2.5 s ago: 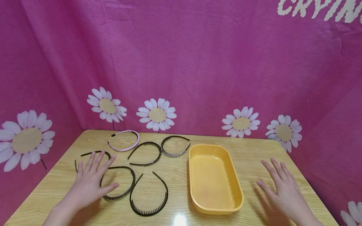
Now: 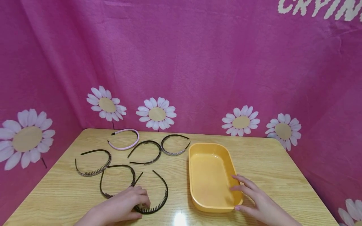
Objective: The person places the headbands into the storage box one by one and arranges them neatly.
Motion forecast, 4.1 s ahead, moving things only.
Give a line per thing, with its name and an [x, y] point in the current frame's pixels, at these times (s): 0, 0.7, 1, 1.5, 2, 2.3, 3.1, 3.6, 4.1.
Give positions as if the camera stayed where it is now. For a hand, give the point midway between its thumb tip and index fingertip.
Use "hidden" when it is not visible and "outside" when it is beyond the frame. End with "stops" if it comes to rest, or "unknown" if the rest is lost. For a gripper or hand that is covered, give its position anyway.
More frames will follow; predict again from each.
black toothed headband: [150, 193] [150, 191] [153, 190] [155, 185] [163, 171] [169, 167] [185, 158] [202, 161] [208, 165]
left hand: [150, 208] [149, 206] [151, 203] [153, 194] [160, 183] [167, 179] [185, 172] [200, 175] [206, 177]
right hand: [232, 196] [236, 202] [236, 202] [236, 202] [233, 196] [234, 188] [233, 174] stops

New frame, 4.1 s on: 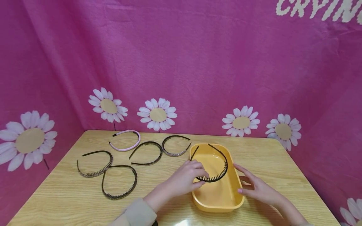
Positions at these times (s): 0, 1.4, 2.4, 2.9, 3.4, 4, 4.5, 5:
black toothed headband: [209, 164] [214, 178] [212, 179] stops
left hand: [208, 177] [211, 188] [213, 186] [213, 181] [200, 177] [181, 176] [163, 174] [146, 177]

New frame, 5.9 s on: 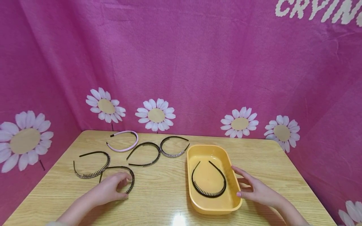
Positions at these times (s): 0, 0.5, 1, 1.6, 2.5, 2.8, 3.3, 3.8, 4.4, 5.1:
black rhinestone toothed headband: [117, 182] [118, 182] [119, 180] [124, 176] [131, 170] [135, 166] [143, 162] [153, 157] [167, 150] [186, 153]
left hand: [135, 185] [136, 188] [135, 187] [136, 180] [136, 170] [137, 166] [143, 162] [152, 161] [165, 158] [183, 163]

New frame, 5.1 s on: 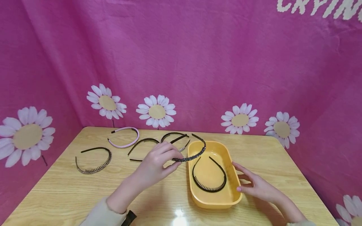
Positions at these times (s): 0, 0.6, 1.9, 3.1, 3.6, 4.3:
black rhinestone toothed headband: [187, 149] [199, 153] [212, 170] [210, 174] stops
left hand: [184, 159] [197, 164] [209, 180] [210, 185] [209, 187] [211, 181]

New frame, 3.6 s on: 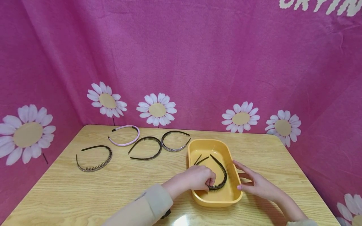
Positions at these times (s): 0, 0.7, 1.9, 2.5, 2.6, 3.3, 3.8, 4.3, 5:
left hand: [210, 185] [211, 180] [198, 163] [172, 153] [168, 152] [154, 148] [157, 145] [161, 146] [164, 152]

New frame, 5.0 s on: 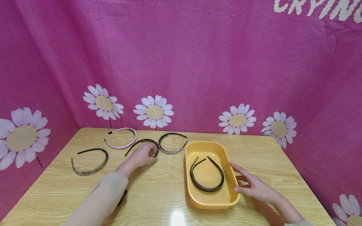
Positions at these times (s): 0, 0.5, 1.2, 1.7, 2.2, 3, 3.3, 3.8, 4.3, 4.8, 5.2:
dark decorated toothed headband: [143, 150] [143, 151] [144, 154] [144, 156] [145, 157] [144, 158] [144, 158] [146, 157] [150, 153] [160, 146] [171, 144]
left hand: [161, 154] [161, 155] [156, 160] [156, 165] [154, 166] [150, 163] [148, 161] [147, 159] [151, 156] [157, 153] [166, 152]

